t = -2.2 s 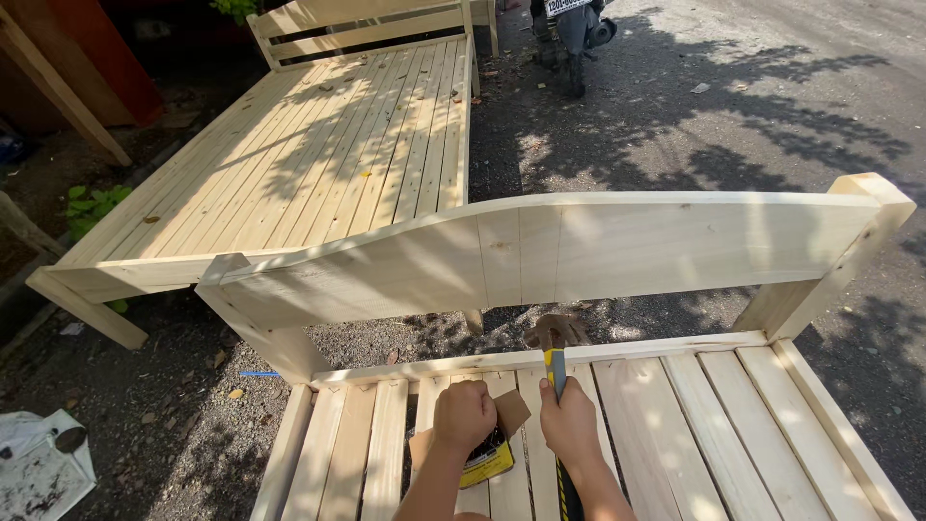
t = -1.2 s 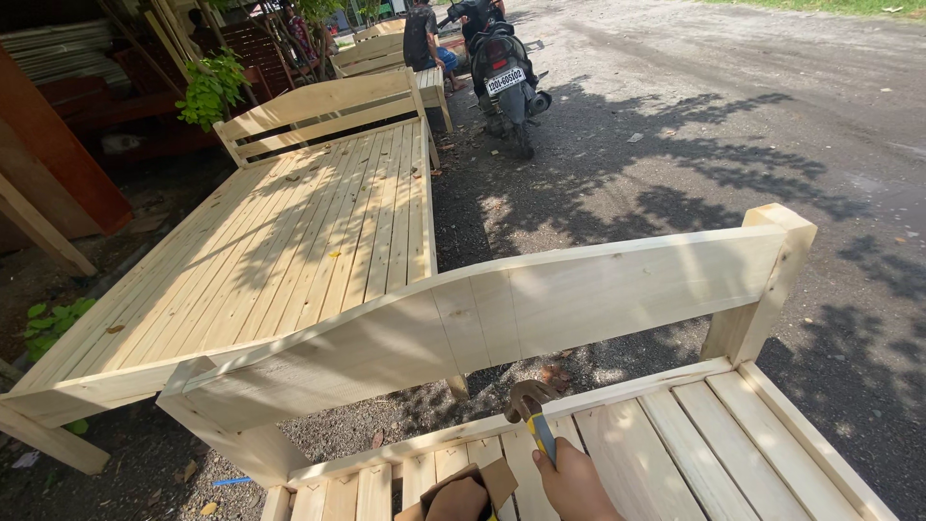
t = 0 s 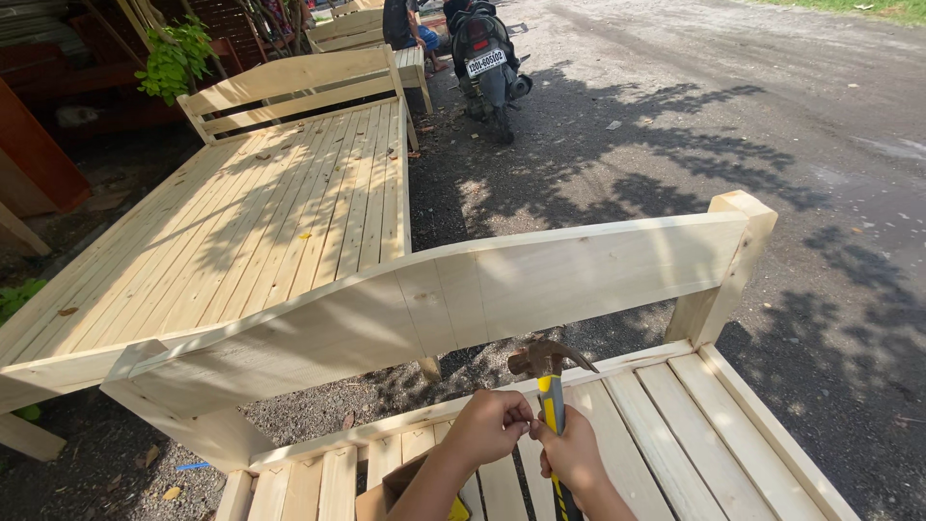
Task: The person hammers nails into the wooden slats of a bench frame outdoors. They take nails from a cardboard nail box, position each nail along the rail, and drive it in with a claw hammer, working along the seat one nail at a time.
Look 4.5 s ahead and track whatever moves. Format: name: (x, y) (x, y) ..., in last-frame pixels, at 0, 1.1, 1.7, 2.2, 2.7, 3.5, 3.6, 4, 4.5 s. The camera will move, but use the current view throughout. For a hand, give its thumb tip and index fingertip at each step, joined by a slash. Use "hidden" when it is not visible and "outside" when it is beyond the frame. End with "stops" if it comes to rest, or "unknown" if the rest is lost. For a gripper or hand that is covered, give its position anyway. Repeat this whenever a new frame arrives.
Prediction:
claw hammer with yellow and black handle: (553, 411) (701, 501) (702, 500) (700, 505) (697, 507) (680, 470) (658, 448) (628, 427) (651, 454)
small steel nail: (530, 421) hidden (575, 404) (582, 406) (585, 406) stops
left hand: (525, 427)/(528, 422) (577, 467)/(576, 468) (577, 406)/(577, 410) (585, 405)/(583, 408) (580, 406)/(579, 408) (593, 413)/(590, 414) stops
right hand: (536, 420)/(540, 421) (683, 486)/(685, 511) (682, 489)/(684, 511) (678, 494)/(681, 520) (676, 494)/(679, 519) (662, 466)/(672, 483) (645, 453)/(658, 461) (619, 438)/(637, 441) (639, 458)/(658, 467)

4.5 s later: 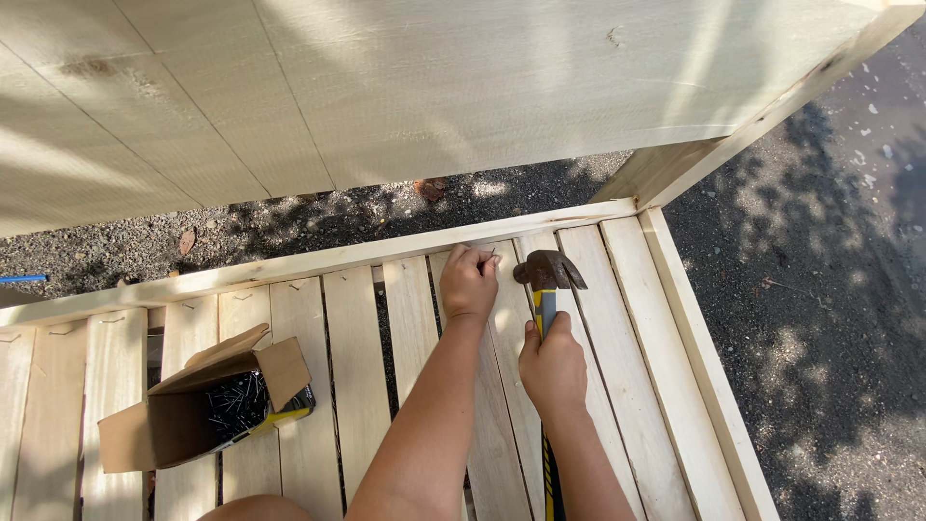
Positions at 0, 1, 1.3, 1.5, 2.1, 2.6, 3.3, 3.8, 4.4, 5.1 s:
claw hammer with yellow and black handle: (546, 317) (522, 280) (526, 283) (541, 281) (537, 279) (395, 283) (356, 256) (394, 232) (545, 276) (573, 356)
small steel nail: hidden hidden hidden hidden hidden hidden hidden hidden (491, 283) (503, 256)
left hand: (496, 257)/(491, 261) (501, 318)/(498, 282) (503, 317)/(500, 280) (503, 317)/(500, 280) (500, 307)/(499, 272) (297, 299)/(294, 299) (292, 325)/(290, 322) (350, 244)/(356, 263) (494, 293)/(504, 284) (507, 258)/(502, 258)
right hand: (531, 321)/(549, 330) (509, 287)/(525, 302) (518, 287)/(533, 301) (519, 282)/(532, 294) (522, 283)/(535, 300) (378, 298)/(391, 293) (343, 277)/(365, 265) (363, 252)/(381, 250) (504, 288)/(524, 276) (552, 346)/(554, 352)

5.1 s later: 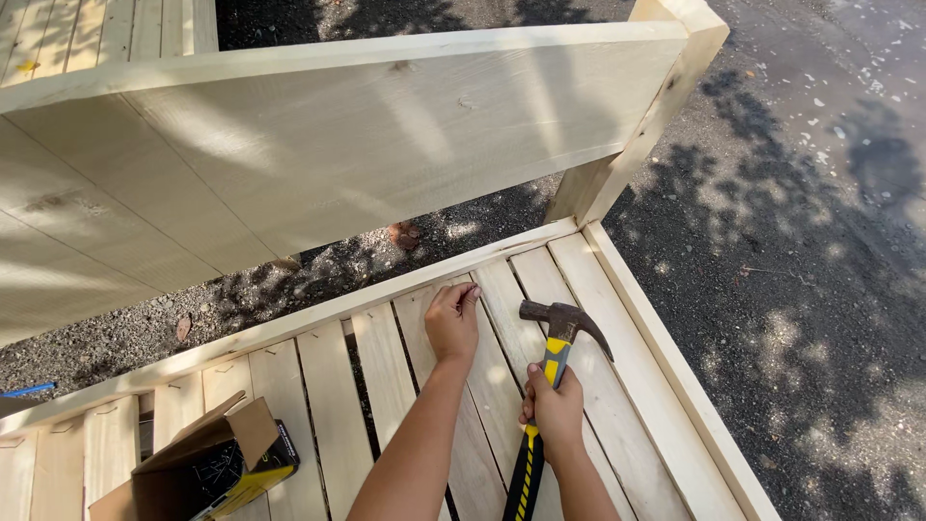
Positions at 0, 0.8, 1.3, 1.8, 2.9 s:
claw hammer with yellow and black handle: (551, 373) (545, 380) (545, 380) (547, 381) (528, 308)
small steel nail: (470, 289) hidden hidden hidden (494, 275)
left hand: (474, 291)/(471, 291) (482, 279)/(481, 273) (482, 278)/(481, 274) (484, 279)/(483, 276) (494, 281)/(491, 281)
right hand: (529, 367)/(533, 373) (526, 373)/(530, 382) (525, 374)/(530, 381) (527, 373)/(530, 381) (515, 311)/(531, 315)

